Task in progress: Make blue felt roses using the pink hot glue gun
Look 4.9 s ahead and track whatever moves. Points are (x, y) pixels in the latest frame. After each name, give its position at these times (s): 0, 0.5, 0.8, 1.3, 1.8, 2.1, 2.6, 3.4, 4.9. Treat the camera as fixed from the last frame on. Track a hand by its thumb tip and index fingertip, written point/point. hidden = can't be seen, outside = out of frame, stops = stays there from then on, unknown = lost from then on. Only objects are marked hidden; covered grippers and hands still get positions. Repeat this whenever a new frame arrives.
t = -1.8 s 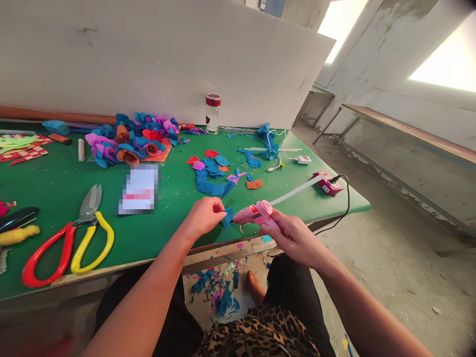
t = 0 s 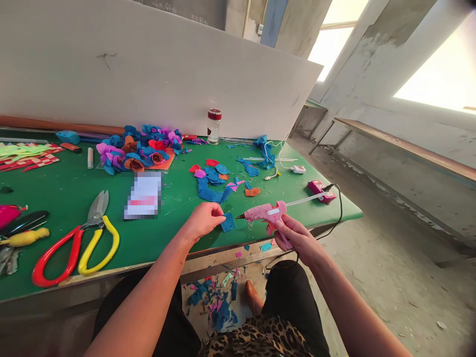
pink hot glue gun: (269, 215) (264, 216) (259, 218) (260, 218) (286, 200) (280, 197) (285, 203) stops
blue felt petal: (228, 222) (228, 222) (228, 223) (228, 222) (229, 219) (225, 214) (225, 219) (236, 179) (227, 183)
left hand: (226, 220)/(222, 221) (225, 220)/(222, 222) (225, 219)/(222, 221) (226, 220)/(222, 221) (230, 215)/(222, 215) (225, 211)/(217, 210) (225, 214)/(218, 214) (219, 202)/(223, 203) (226, 207)/(223, 212)
right hand: (277, 221)/(274, 231) (272, 222)/(270, 230) (265, 225)/(262, 233) (266, 227)/(258, 227) (293, 203)/(287, 209) (283, 200)/(283, 207) (233, 215)/(229, 217) (243, 183)/(244, 193) (233, 186)/(232, 190)

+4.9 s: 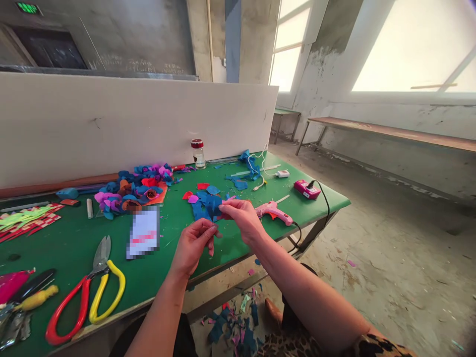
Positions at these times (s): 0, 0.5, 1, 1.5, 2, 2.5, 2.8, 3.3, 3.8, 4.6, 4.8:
blue felt petal: (213, 206) (214, 210) (213, 210) (213, 211) (210, 211) (210, 210) (211, 212) (207, 217) (207, 218) hidden hidden
left hand: (218, 228)/(216, 232) (217, 229)/(217, 234) (217, 229)/(216, 233) (218, 228)/(217, 232) (215, 227)/(216, 232) (216, 228)/(219, 231) (205, 223)/(206, 221) (208, 227)/(212, 224) (208, 227)/(209, 225) (206, 224)/(204, 223) (208, 224)/(205, 222)
right hand: (219, 208)/(220, 211) (219, 211)/(219, 216) (219, 212)/(220, 215) (218, 212)/(219, 216) (214, 220)/(214, 219) (210, 225)/(214, 227) (211, 227)/(213, 226) (209, 231)/(210, 232) (208, 234)/(210, 234) (209, 228)/(212, 226) (210, 228)/(211, 224)

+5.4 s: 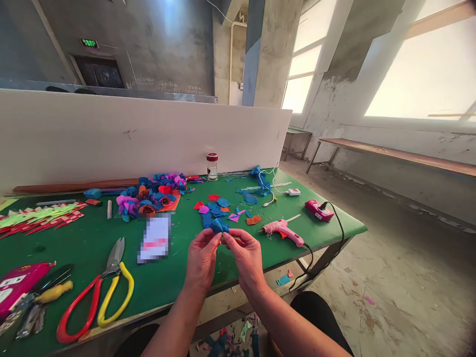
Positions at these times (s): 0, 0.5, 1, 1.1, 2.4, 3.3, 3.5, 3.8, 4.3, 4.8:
blue felt rosebud on wire stem: (219, 226) (215, 228) (223, 247) (222, 257) (232, 234) (233, 233) (231, 235) (229, 234) (225, 231) (222, 230)
left hand: (221, 234)/(217, 231) (222, 234)/(216, 238) (213, 234)/(222, 240) (214, 238)/(225, 248) (229, 243)/(228, 245) (232, 245)/(230, 241) (234, 247)/(235, 247) (236, 247)/(234, 245) (234, 243)/(233, 245) (232, 243)/(229, 246)
right hand: (224, 235)/(225, 234) (227, 240)/(221, 235) (245, 250)/(231, 247) (247, 256)/(231, 254) (239, 246)/(239, 243) (238, 246)/(239, 244) (237, 248)/(240, 247) (236, 246)/(238, 243) (235, 245)/(229, 236) (232, 254)/(226, 238)

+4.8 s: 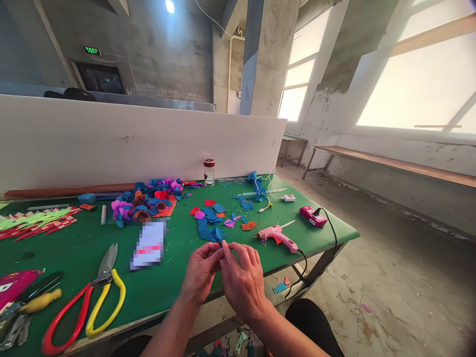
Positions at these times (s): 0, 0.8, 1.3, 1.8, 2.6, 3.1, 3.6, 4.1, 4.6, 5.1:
pink hot glue gun: (276, 234) (276, 234) (276, 234) (276, 234) (276, 234) (276, 234) (268, 226) (251, 231) (247, 234) (246, 233)
blue felt rosebud on wire stem: (217, 236) (231, 260) (237, 259) (212, 238) (206, 234) (213, 234) stops
left hand: (226, 249)/(223, 252) (233, 260)/(236, 266) (235, 261)/(238, 268) (223, 250)/(220, 254) (217, 248)/(213, 250) stops
right hand: (227, 261)/(220, 244) (228, 266)/(227, 253) (230, 265)/(229, 262) (252, 239)/(244, 252) (223, 248)/(217, 238) (281, 238)/(287, 241) (273, 235)/(268, 236) (259, 249)/(253, 233) (254, 250)/(249, 239) (255, 250)/(249, 240)

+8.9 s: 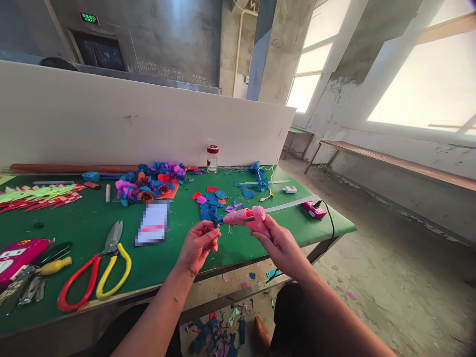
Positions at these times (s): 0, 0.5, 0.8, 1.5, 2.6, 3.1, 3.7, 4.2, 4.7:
pink hot glue gun: (248, 216) (250, 217) (250, 218) (276, 215) (279, 221) stops
blue felt rosebud on wire stem: (213, 215) (212, 216) (211, 216) (214, 215) (213, 217) (215, 218) (203, 215) (214, 223) (216, 224)
left hand: (221, 231)/(215, 229) (220, 231)/(215, 228) (219, 230)/(214, 229) (222, 231)/(217, 232) (222, 230)/(216, 232) (223, 231)/(217, 233) (213, 230)/(210, 230) (220, 237)/(215, 241) (222, 240)/(218, 244)
right hand: (257, 232)/(251, 221) (256, 232)/(251, 219) (257, 233)/(253, 228) (281, 221)/(278, 222) (230, 221)/(217, 223) (223, 234)/(218, 223) (234, 239)/(235, 244) (219, 236)/(224, 226) (225, 228)/(227, 228)

